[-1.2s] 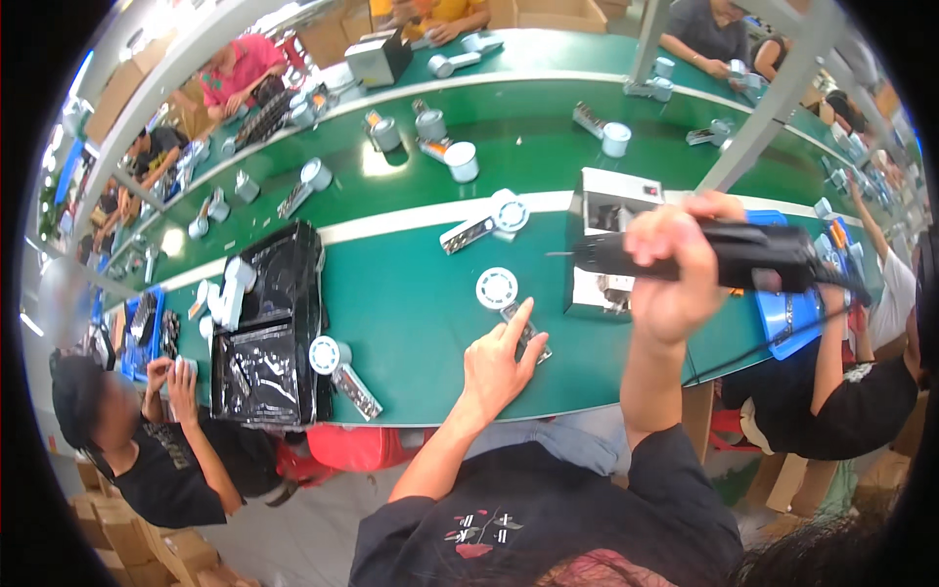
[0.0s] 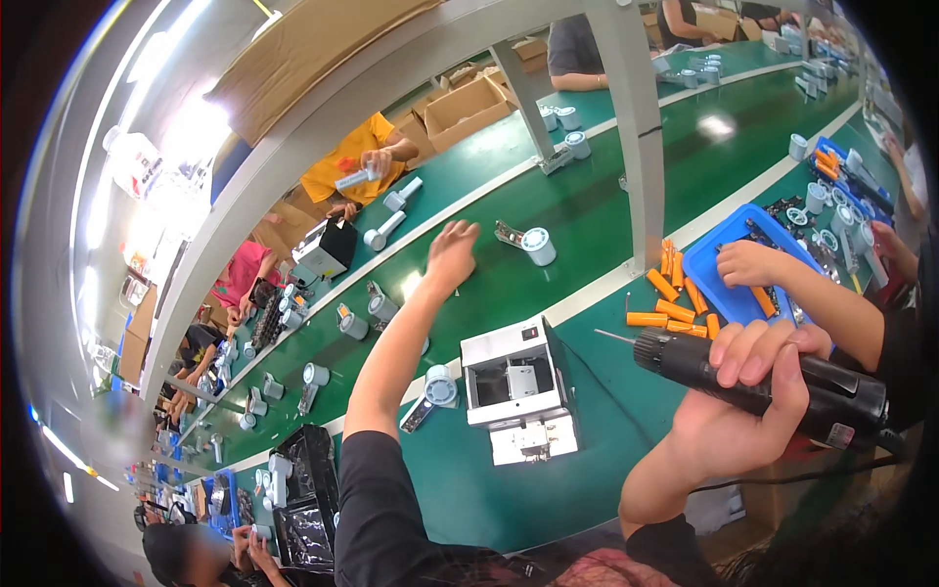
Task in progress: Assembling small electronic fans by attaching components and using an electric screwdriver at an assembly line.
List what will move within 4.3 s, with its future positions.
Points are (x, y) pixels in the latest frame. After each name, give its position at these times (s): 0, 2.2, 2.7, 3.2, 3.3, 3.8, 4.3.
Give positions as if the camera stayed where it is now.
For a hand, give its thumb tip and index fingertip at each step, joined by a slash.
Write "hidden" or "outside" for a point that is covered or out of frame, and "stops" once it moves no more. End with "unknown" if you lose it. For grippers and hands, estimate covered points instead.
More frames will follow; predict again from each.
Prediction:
black electric screwdriver: (756, 382) hidden hidden (536, 460) (533, 461) (493, 495) (520, 476)
light blue handheld fan: (528, 242) (482, 508) (485, 507) (491, 507) stops
left hand: (466, 252)/(476, 237) (481, 532)/(477, 526) (483, 531)/(477, 529) (489, 534)/(484, 526) (493, 532)/(487, 528) (501, 526)/(496, 532) (511, 523)/(506, 527)

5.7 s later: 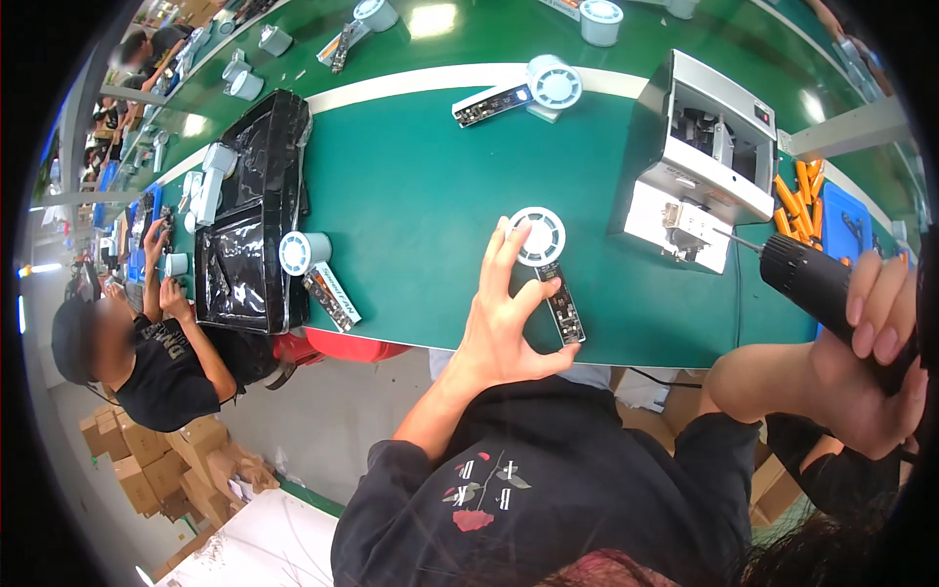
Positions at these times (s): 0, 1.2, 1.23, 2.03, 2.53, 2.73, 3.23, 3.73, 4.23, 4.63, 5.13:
black electric screwdriver: (833, 301) (782, 216) (779, 220) (653, 252) (639, 265) (645, 261) (842, 242) (778, 252) (661, 255) (660, 249) (663, 287)
light blue handheld fan: (546, 264) (548, 265) (548, 266) (550, 261) (547, 262) (549, 262) (550, 263) (535, 187) stops
left hand: (571, 338)/(552, 292) (563, 285)/(550, 276) (563, 285)/(548, 271) (573, 284)/(546, 247) (570, 287)/(538, 250) (571, 287)/(539, 247) (562, 285)/(549, 193) (569, 220)/(526, 128) (572, 230)/(545, 138) stops

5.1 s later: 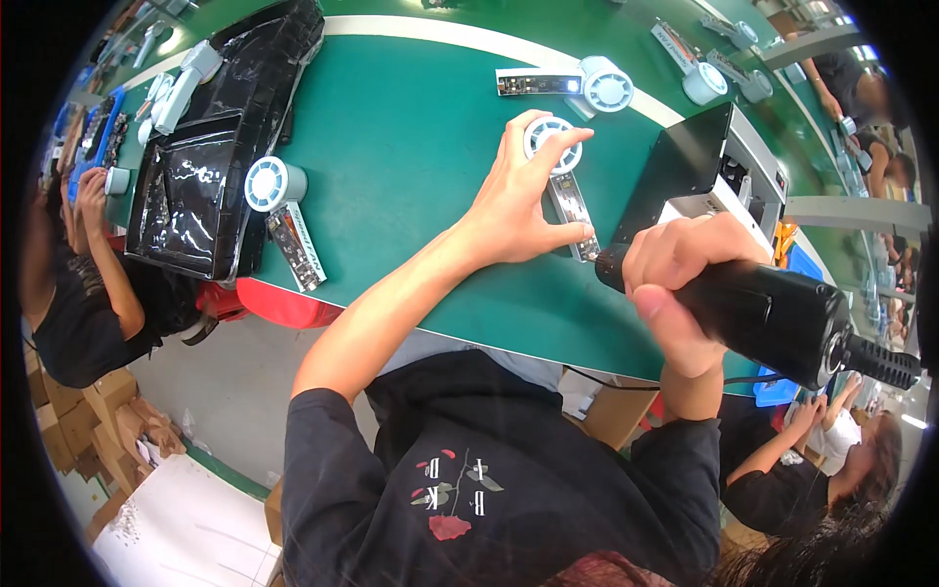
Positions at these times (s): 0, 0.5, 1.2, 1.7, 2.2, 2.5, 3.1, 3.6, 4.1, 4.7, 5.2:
black electric screwdriver: (729, 304) (720, 308) (827, 285) (757, 261) (764, 266) (755, 258) (754, 272) (752, 282) (753, 284) (837, 278) (780, 218)
light blue handheld fan: (562, 176) (563, 173) (561, 175) (563, 176) (563, 177) (563, 176) (562, 175) (564, 176) (566, 176) (586, 207) (584, 214)
right hand: (626, 289)/(665, 270) (621, 315)/(674, 299) (800, 259)/(815, 260) (693, 233)/(728, 229) (730, 237)/(748, 229) (696, 224)/(731, 220) (679, 289)/(720, 269) (673, 308)/(717, 285) (673, 324)/(716, 297) (796, 265)/(820, 265) (692, 177)/(733, 162)

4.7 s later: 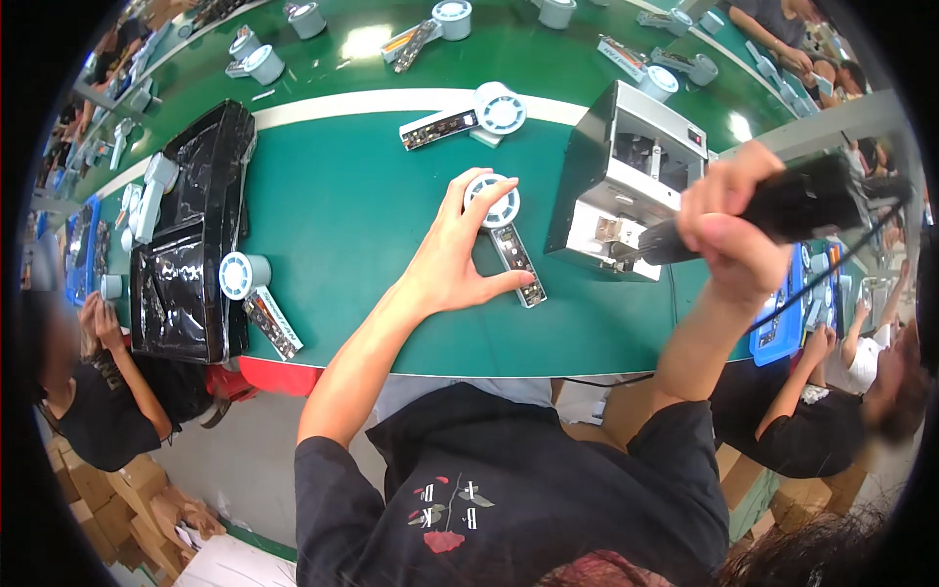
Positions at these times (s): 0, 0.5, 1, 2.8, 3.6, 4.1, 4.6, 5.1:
black electric screwdriver: (763, 213) (633, 182) (589, 161) (837, 289) (861, 340) (869, 344) (833, 346) (774, 211)
light blue handheld fan: (503, 229) (507, 235) (511, 237) (543, 61) (633, 38) stops
light blue handheld fan: (643, 72) (643, 72) (643, 72) (643, 72) (658, 88) (694, 51) (502, 254) (495, 272)
left hand: (524, 278)/(517, 183) (528, 273)/(521, 183) (532, 276)/(523, 185) (512, 98)/(550, 38) (637, 82)/(671, 66) (673, 66)/(726, 9) (507, 283)/(488, 195) (494, 362)/(502, 316)
right hand: (706, 217)/(741, 207) (528, 181)/(570, 149) (497, 170)/(533, 144) (878, 309)/(880, 306) (871, 329)/(871, 331) (874, 321)/(878, 323) (830, 338)/(848, 307) (724, 187)/(741, 190)

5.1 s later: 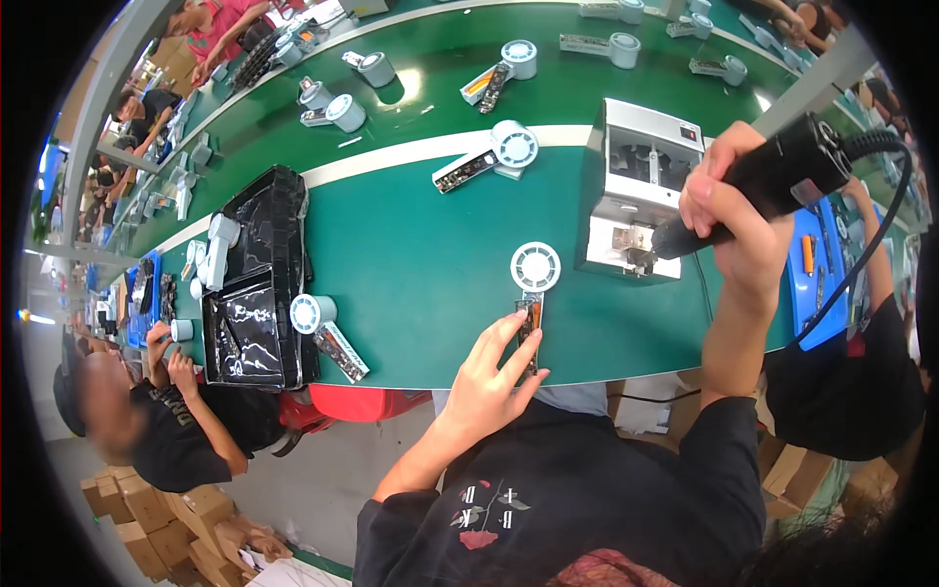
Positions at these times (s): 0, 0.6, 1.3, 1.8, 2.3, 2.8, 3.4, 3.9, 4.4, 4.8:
black electric screwdriver: (751, 188) (743, 213) (725, 231) (815, 208) (797, 280) (697, 214) (602, 239) (603, 254) (609, 274) (594, 278)
light blue handheld fan: (533, 291) (535, 291) (530, 289) (535, 288) (535, 291) (544, 289) (557, 287) stops
left hand: (540, 372)/(540, 328) (539, 371)/(542, 330) (537, 364)/(532, 325) (546, 364)/(541, 318) (557, 363)/(547, 315) (560, 360)/(550, 314) (565, 357)/(557, 311) stops
right hand: (697, 177)/(718, 176) (679, 234)/(704, 216) (681, 235)/(709, 209) (859, 200)/(861, 193) (838, 278)/(846, 239) (655, 200)/(672, 192) (548, 234)/(568, 219) (542, 256)/(570, 237) (539, 314)/(563, 287) (533, 327)/(582, 307)

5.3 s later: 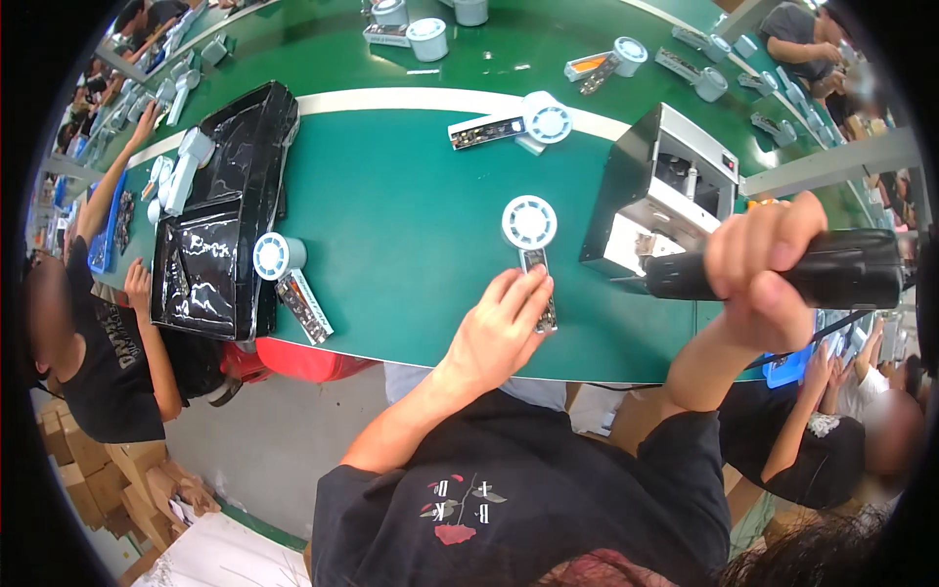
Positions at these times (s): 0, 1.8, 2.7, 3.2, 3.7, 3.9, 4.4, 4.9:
black electric screwdriver: (778, 271) (668, 297) (657, 330) (795, 309) (796, 242) (782, 237) (710, 259) (686, 245)
light blue handheld fan: (533, 249) (535, 231) (536, 231) (532, 226) (525, 229) (527, 228) (521, 212) (522, 212)
left hand: (544, 331)/(551, 281) (557, 308)/(564, 268) (553, 307)/(564, 267) (550, 308)/(568, 268) (543, 298)/(554, 270) (542, 296)/(554, 267) (542, 289)/(551, 253) (545, 287)/(552, 253)
right hand: (743, 290)/(777, 252) (590, 336)/(616, 317) (599, 388)/(617, 363) (765, 348)/(801, 310) (751, 261)/(777, 241) (713, 263)/(748, 244) (628, 286)/(653, 266) (603, 275)/(629, 255)

